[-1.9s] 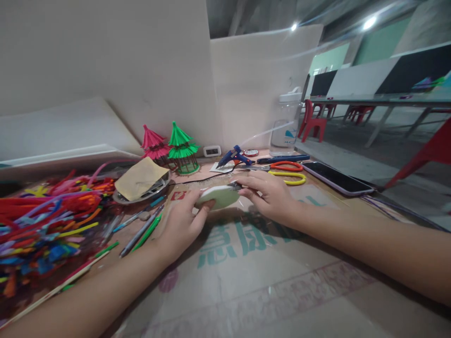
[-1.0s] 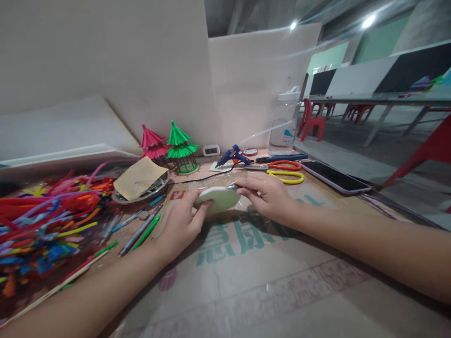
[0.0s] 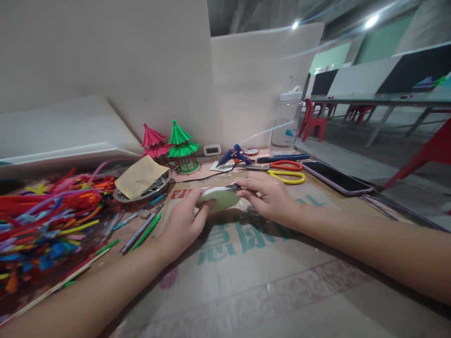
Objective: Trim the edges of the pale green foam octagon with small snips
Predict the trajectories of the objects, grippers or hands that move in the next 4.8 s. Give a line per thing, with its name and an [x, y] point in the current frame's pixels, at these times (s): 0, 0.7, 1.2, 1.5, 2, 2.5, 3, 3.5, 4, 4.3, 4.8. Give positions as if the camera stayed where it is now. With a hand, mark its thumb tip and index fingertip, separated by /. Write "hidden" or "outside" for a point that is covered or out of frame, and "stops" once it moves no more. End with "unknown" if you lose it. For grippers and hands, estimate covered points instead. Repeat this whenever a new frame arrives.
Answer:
right hand: [238, 192]/[231, 184] [239, 192]/[231, 184] [238, 193]/[229, 188] [239, 190]/[230, 187] [237, 196]/[229, 189] [236, 197]/[228, 192] [238, 195]/[230, 190] [236, 199]/[229, 191] [237, 199]/[228, 193] [237, 196]/[228, 192] [239, 184]/[235, 180]

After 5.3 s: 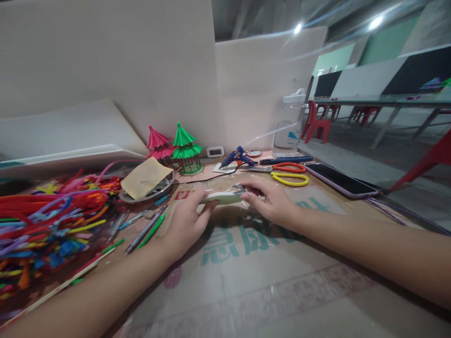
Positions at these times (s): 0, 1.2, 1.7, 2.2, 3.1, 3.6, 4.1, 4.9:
pale green foam octagon: [223, 197] [224, 201] [224, 201] [229, 187] [278, 165] [285, 157] [293, 150] [280, 164]
small metal snips: [244, 188] [240, 199] [240, 198] [265, 181] [304, 156] [312, 155] [322, 146] [305, 156]
left hand: [214, 202]/[215, 198] [215, 206]/[223, 200] [215, 206]/[223, 201] [212, 194]/[216, 194] [260, 187]/[259, 178] [280, 189]/[274, 184] [322, 205]/[315, 191] [301, 240]/[306, 246]
right hand: [241, 194]/[237, 187] [237, 204]/[233, 197] [238, 201]/[234, 200] [242, 179]/[248, 185] [289, 154]/[285, 161] [299, 147]/[298, 158] [305, 143]/[309, 156] [293, 154]/[290, 163]

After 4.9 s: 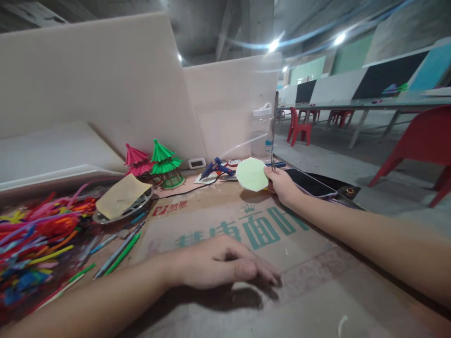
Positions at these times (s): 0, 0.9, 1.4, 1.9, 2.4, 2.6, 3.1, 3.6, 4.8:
pale green foam octagon: [252, 175] [253, 173] [253, 174] [253, 175] [253, 176] [252, 177] [220, 195] [212, 215] [197, 198]
small metal snips: [273, 166] [274, 163] [274, 164] [274, 166] [274, 167] [271, 168] [249, 188] [242, 203] [291, 199]
left hand: [255, 250]/[267, 254] [242, 207]/[236, 192] [280, 242]/[277, 219] [256, 257]/[267, 246] [112, 337]/[154, 297] [222, 289]/[230, 250] [213, 213]/[206, 194] [207, 220]/[209, 221] [196, 202]/[195, 191]

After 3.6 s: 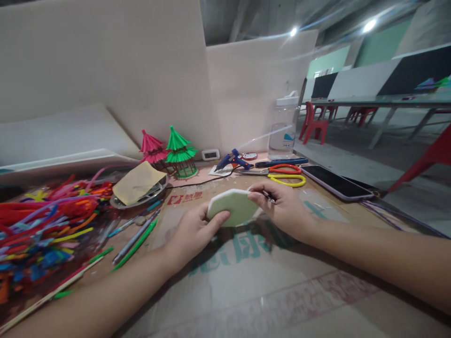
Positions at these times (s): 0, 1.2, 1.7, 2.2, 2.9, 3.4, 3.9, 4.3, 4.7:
pale green foam octagon: [233, 207] [215, 189] [213, 188] [214, 187] [214, 189] [214, 187] [215, 189] [220, 194] [225, 202]
small metal snips: [268, 197] [328, 196] hidden hidden outside [303, 265] [270, 215] [254, 191] [252, 185]
left hand: [228, 212]/[228, 214] [215, 193]/[212, 182] [216, 193]/[214, 182] [217, 192]/[215, 182] [217, 191]/[213, 183] [217, 192]/[215, 183] [216, 193]/[215, 185] [215, 199]/[215, 192] [219, 202]/[221, 198]
right hand: [247, 194]/[248, 196] [324, 217]/[305, 212] unknown

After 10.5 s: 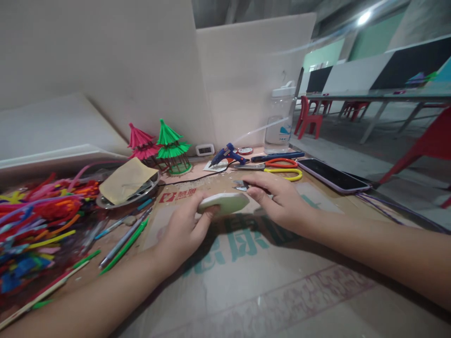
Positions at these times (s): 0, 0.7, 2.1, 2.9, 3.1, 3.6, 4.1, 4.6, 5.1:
small metal snips: [242, 186] [236, 202] [239, 197] [241, 196] [241, 196] [238, 201] [238, 202] [238, 205] [236, 206]
left hand: [211, 208]/[215, 207] [214, 212]/[220, 209] [208, 208]/[220, 198] [208, 208]/[221, 198] [209, 207]/[221, 197] [210, 209]/[225, 199] [210, 210]/[225, 200] [211, 211]/[230, 199] [211, 212]/[230, 201]
right hand: [247, 191]/[238, 186] [241, 206]/[234, 199] [243, 203]/[236, 194] [243, 201]/[237, 194] [243, 203]/[237, 194] [242, 207]/[235, 198] [242, 205]/[234, 199] [240, 210]/[232, 200] [240, 208]/[230, 200]

